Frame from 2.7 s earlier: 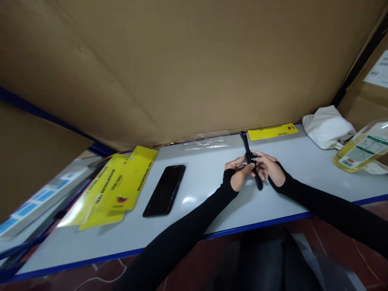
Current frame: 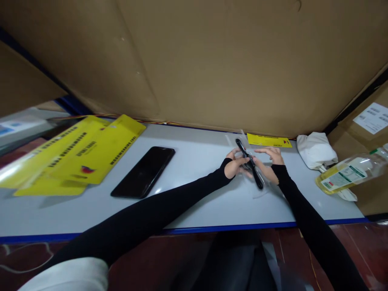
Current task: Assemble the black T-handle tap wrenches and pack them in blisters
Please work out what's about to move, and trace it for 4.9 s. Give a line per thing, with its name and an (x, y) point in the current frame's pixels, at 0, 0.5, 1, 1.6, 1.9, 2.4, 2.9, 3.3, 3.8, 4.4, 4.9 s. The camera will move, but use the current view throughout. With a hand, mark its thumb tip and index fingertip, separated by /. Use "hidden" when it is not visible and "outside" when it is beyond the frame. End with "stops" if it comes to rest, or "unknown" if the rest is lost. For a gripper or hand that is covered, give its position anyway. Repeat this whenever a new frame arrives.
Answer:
black two-handled tool: (250, 163) (246, 176) (238, 186) (231, 186) (231, 187) (232, 186) (232, 188) (231, 188) (227, 192) hidden hidden
clear plastic blister: (249, 165) (246, 175) (237, 183) (232, 186) (231, 187) (233, 187) (232, 188) (232, 188) (226, 194) (206, 211) (239, 186)
yellow backing card: (269, 141) (276, 135) (282, 130) (292, 139) (294, 139) (290, 140) (287, 142) (285, 143) (264, 155) (244, 172) (270, 152)
left hand: (253, 161)/(245, 151) (253, 174)/(253, 162) (248, 184)/(251, 173) (243, 186)/(247, 175) (242, 187)/(248, 176) (243, 188)/(250, 176) (243, 191)/(246, 179) (242, 190)/(246, 179) (242, 183)/(251, 174) (243, 179)/(251, 170) (238, 171)/(244, 165)

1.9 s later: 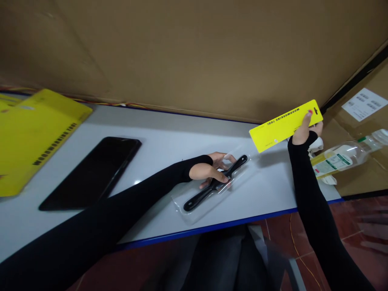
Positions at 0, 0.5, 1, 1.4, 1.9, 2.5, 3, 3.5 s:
clear plastic blister: (218, 185) (219, 184) (218, 187) (217, 186) (212, 192) (194, 211) (231, 180) (226, 172)
yellow backing card: (285, 126) (281, 128) (278, 129) (276, 130) (254, 143) (233, 164) (261, 141) (257, 141)
left hand: (230, 182)/(237, 168) (232, 182)/(239, 168) (231, 187)/(235, 172) (230, 185)/(235, 171) (231, 177)/(240, 166) (231, 173)/(240, 161) (225, 164)/(232, 156) (227, 167)/(233, 152)
right hand: (309, 113)/(311, 113) (298, 111)/(304, 112) (295, 112)/(300, 113) (294, 111)/(299, 116) (269, 126)/(278, 120) (240, 152)/(250, 132) (272, 129)/(281, 120) (285, 121)/(280, 119)

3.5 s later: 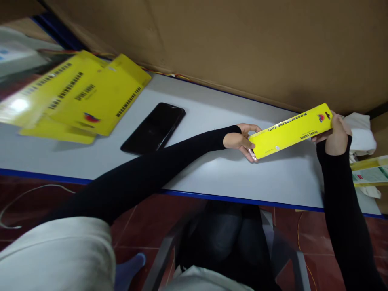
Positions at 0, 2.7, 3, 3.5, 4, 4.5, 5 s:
black two-handled tool: hidden hidden hidden (262, 139) (255, 150) (252, 139) (259, 137)
clear plastic blister: (253, 155) (241, 151) (249, 148) (264, 141) (259, 150) (250, 139) (255, 135)
yellow backing card: (291, 131) (268, 134) (270, 133) (286, 132) (294, 126) (303, 118) (303, 118)
left hand: (257, 150)/(264, 137) (265, 140)/(249, 139) (264, 138)/(248, 138) (255, 142)/(239, 139) (246, 152)/(236, 145) (245, 139)/(237, 135) (250, 133)/(241, 127)
right hand: (335, 113)/(325, 110) (295, 123)/(299, 127) (295, 122)/(297, 127) (317, 114)/(318, 121) unknown

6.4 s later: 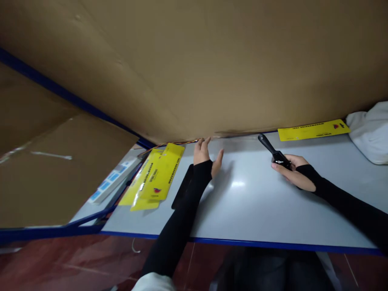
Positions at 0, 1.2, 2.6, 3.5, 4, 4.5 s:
black two-handled tool: (279, 158) (277, 163) (269, 170) stops
left hand: (224, 151)/(209, 137) (252, 153)/(250, 147) (279, 174)/(282, 164) (279, 176)/(282, 168) (278, 175)/(281, 167) (279, 176)/(282, 170)
right hand: (267, 164)/(274, 166) (275, 158)/(272, 168) (274, 169)/(272, 167) (276, 172)/(273, 172) (279, 173)/(276, 175) (277, 172)/(276, 176)

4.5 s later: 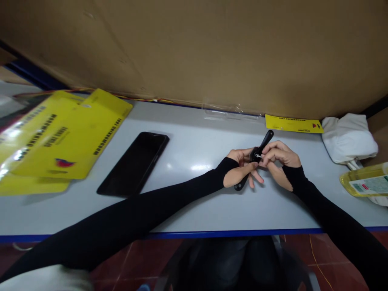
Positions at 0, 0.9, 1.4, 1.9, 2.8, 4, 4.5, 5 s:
black two-handled tool: (255, 158) (253, 157) (253, 158) (254, 159) (254, 160) (267, 154) (264, 149) (254, 141)
left hand: (265, 164)/(267, 158) (264, 163)/(267, 156) (265, 163)/(268, 157) (264, 165)/(268, 157) (263, 164)/(267, 161) (255, 166)/(264, 147) (259, 162)/(261, 146) (248, 150)/(251, 140)
right hand: (263, 159)/(261, 164) (261, 165)/(259, 162) (256, 161)/(261, 157) (264, 156)/(257, 161) (260, 161)/(260, 156) (273, 138)/(264, 151) (267, 143)/(260, 154) (275, 148)/(277, 155)

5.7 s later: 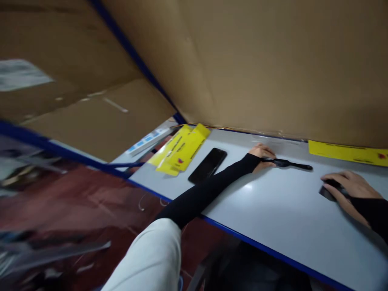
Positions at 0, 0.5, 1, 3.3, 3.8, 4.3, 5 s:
yellow backing card: (189, 147) (186, 144) (256, 139) (349, 154) stops
black two-handled tool: hidden hidden hidden (329, 180) (338, 182) (286, 180) (285, 187)
left hand: (282, 165)/(280, 158) (203, 143)/(192, 141) (257, 139)/(252, 137) unknown

